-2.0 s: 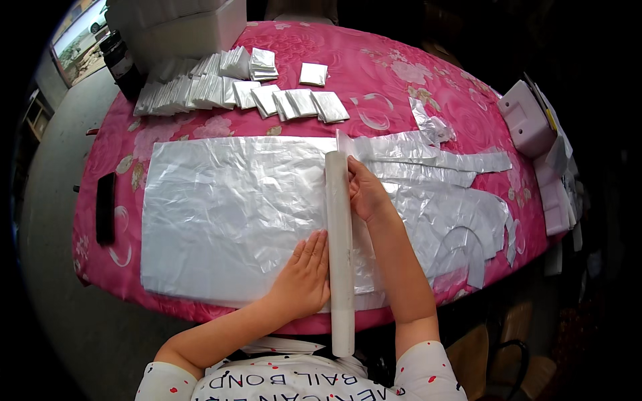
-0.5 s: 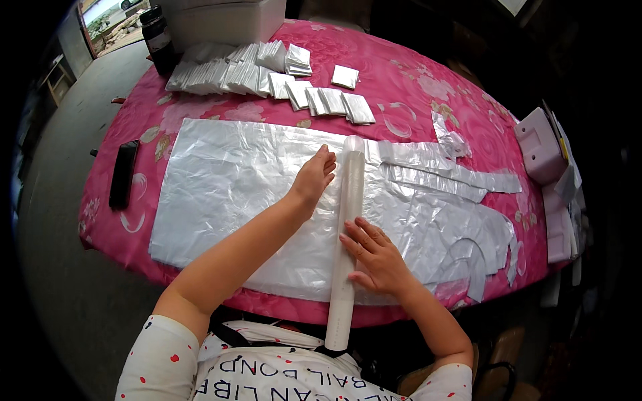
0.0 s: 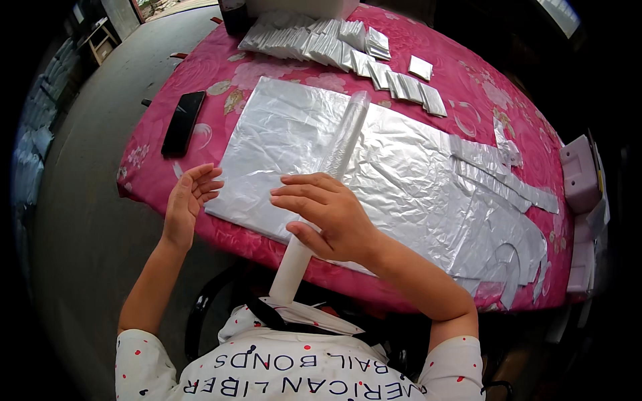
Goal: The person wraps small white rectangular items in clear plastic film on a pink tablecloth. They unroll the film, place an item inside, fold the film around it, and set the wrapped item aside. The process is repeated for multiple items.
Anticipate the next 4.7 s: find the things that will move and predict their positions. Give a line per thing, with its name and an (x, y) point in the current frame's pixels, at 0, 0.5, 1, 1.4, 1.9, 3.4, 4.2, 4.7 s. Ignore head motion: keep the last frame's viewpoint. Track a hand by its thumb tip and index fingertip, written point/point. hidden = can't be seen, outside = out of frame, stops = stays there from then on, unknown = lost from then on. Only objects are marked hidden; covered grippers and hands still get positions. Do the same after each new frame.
white plastic pipe: (322, 192) (266, 171) (260, 172) (294, 165) (310, 173) (303, 242) (289, 266) (328, 246)
translucent plastic bag: (296, 155) (280, 146) (272, 138) (307, 126) (331, 137) (328, 214) (374, 199) (374, 192)
left hand: (184, 176)/(210, 166) (245, 264)/(222, 222) (236, 291)/(275, 261) (285, 285)/(291, 260) (277, 299)/(304, 276) (268, 297)/(268, 287) (251, 305)/(255, 295) (290, 257)/(303, 227)
right hand: (287, 229)/(278, 202) (232, 180)/(229, 157) (263, 135)/(261, 124) (294, 165)/(279, 145) (309, 235)/(286, 188) (384, 156)/(385, 154) (432, 154)/(431, 159) (429, 149)/(428, 154)

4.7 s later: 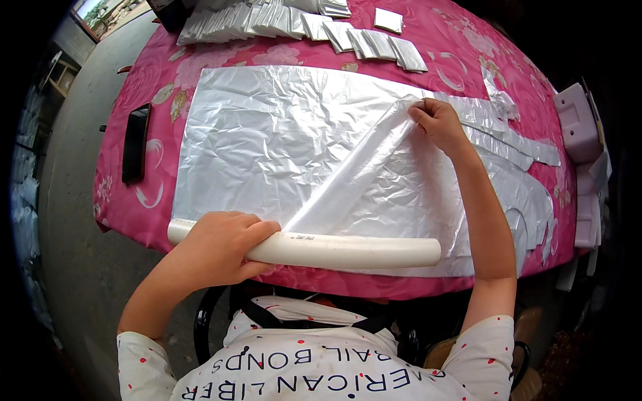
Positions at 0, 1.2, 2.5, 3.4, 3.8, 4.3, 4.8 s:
white plastic pipe: (306, 250) (426, 107) (346, 102) stops
translucent plastic bag: (353, 168) (338, 179) (329, 207) (333, 175) (336, 166) (336, 194) (352, 183)
left hand: (268, 268)/(274, 232) (326, 299)/(342, 250) (309, 277)/(325, 242) (332, 229)/(331, 183) (315, 206)/(331, 180) (315, 226)/(322, 190) (356, 222)/(347, 164)
right hand: (410, 110)/(409, 116) (449, 152)/(455, 123) (345, 253)/(329, 233) (347, 204)/(354, 166) (359, 192)/(337, 168) (352, 212)/(347, 205) (347, 179)/(354, 196)

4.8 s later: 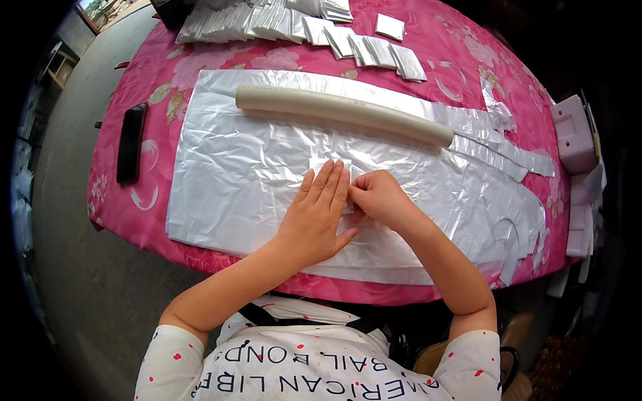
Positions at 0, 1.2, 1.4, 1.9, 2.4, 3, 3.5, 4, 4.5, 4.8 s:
translucent plastic bag: (347, 190) (243, 266) (324, 132) (399, 71) hidden hidden hidden hidden hidden hidden
bunch of folded plastic bags: (375, 51) (375, 51) (375, 51) (366, 62) (362, 32) (339, 132) (345, 144) (320, 20) (300, 13) (292, 16)
left hand: (350, 229)/(343, 172) (245, 269)/(246, 256) (263, 161)/(263, 132) (326, 39)/(305, 41) (359, 42)/(348, 38) (353, 192)/(316, 104) (343, 178)/(332, 111) (321, 39)/(300, 19) (315, 34)/(324, 10) (306, 69)/(307, 37)
right hand: (342, 187)/(349, 204) (255, 256)/(245, 242) (353, 134)/(354, 127) (406, 78)/(416, 78) (358, 58)/(369, 47) (327, 173)/(349, 105) (327, 174)/(339, 129) (353, 26)/(337, 39) (318, 15)/(297, 21) (318, 28)/(307, 34)

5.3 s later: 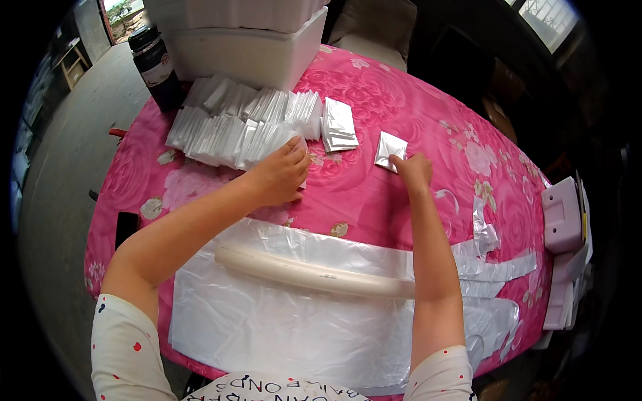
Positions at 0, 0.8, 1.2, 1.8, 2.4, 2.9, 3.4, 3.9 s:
white plastic pipe: (313, 277) (313, 277) (313, 277) (313, 277) (318, 276) (335, 290) (339, 295) (346, 302)
bunch of folded plastic bags: (288, 143) (296, 144) (297, 158) (296, 142) (282, 160) stops
folded white plastic packet: (390, 151) (321, 177) (326, 170) (321, 167) (320, 175) stops
left hand: (296, 196)/(301, 164) (290, 184)/(305, 154) (286, 184)/(304, 149) (288, 206)/(307, 166) unknown
right hand: (393, 158)/(411, 161) (332, 177)/(331, 182) (323, 197)/(353, 158) (308, 193)/(333, 159) (384, 308)/(394, 287) (378, 328)/(393, 311) (379, 334)/(394, 318) (380, 338)/(397, 324)

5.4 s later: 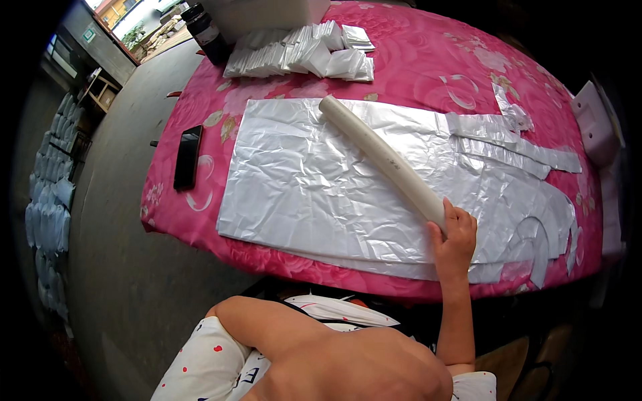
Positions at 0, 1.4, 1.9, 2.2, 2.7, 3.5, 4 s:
white plastic pipe: (389, 161) (393, 152) (392, 154) (392, 154) (393, 156) (393, 158) (404, 163)
left hand: outside outside outside outside outside (330, 397)/outside (358, 254)/(397, 253)
right hand: (432, 226)/(445, 200) (443, 225)/(453, 198) (441, 225)/(451, 199) (438, 226)/(449, 199) (437, 226)/(449, 199) (436, 225)/(449, 198) (432, 241)/(452, 217)

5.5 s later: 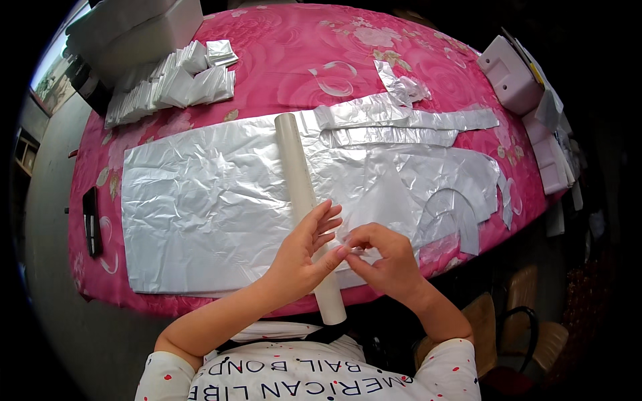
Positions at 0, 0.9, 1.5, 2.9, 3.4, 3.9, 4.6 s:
white plastic pipe: (305, 211) (320, 217) (322, 218) (301, 219) stops
translucent plastic bag: (256, 206) (225, 208) (226, 204) (201, 212) (224, 212) (234, 206) (235, 213)
left hand: (344, 251)/(336, 208) (298, 236)/(297, 201) (309, 228)/(299, 190) (203, 330)/(225, 291) unknown
right hand: (349, 257)/(355, 242) (322, 307)/(340, 301) (313, 137)/(308, 141) (254, 168)/(264, 160) (322, 140)/(327, 105) (346, 114)/(343, 90) (412, 159)/(423, 139)

